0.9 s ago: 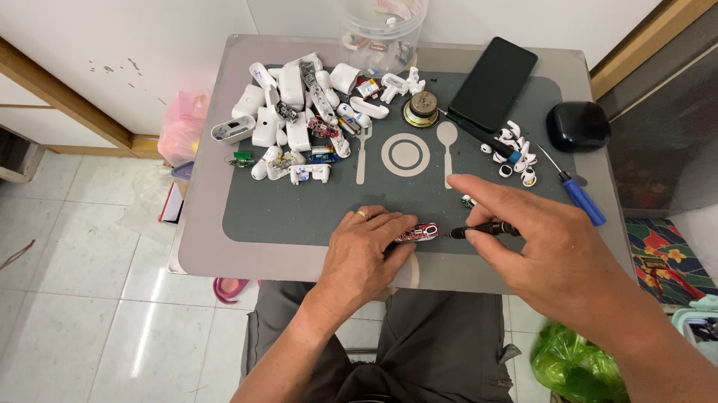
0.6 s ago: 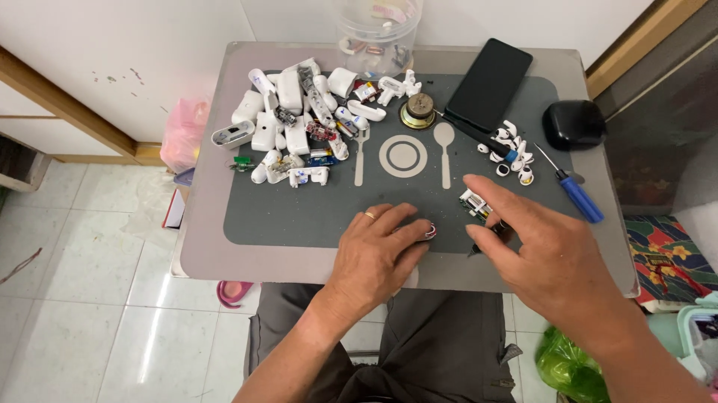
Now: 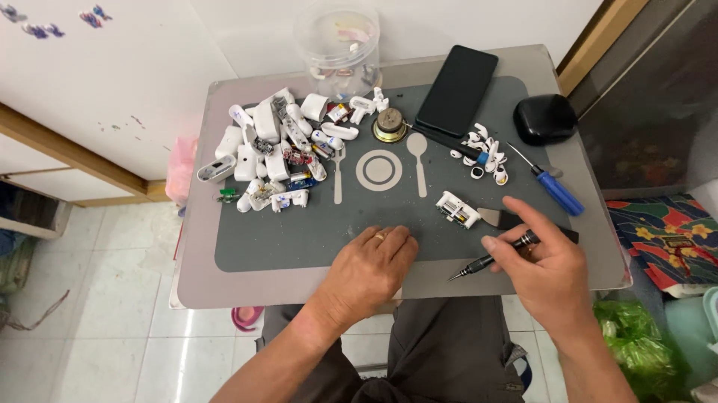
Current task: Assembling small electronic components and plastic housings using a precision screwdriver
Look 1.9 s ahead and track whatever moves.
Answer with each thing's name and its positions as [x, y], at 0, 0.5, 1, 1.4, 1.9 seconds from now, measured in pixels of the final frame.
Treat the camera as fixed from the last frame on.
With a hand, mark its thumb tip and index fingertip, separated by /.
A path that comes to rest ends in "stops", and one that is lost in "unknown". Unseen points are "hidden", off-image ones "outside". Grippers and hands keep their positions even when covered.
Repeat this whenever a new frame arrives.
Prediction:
black precision screwdriver: [494, 256] [491, 259] [496, 253] [473, 240] [460, 240]
white housing with red circuit board: hidden hidden [411, 241] [397, 244] [396, 244]
left hand: [394, 245]/[407, 248] [406, 234]/[402, 248] [414, 232]/[412, 232] [403, 252]/[404, 230] [401, 252]/[404, 234]
right hand: [489, 242]/[503, 201] [491, 241]/[509, 205] [501, 233]/[518, 201] [477, 228]/[500, 194] [462, 228]/[472, 196]

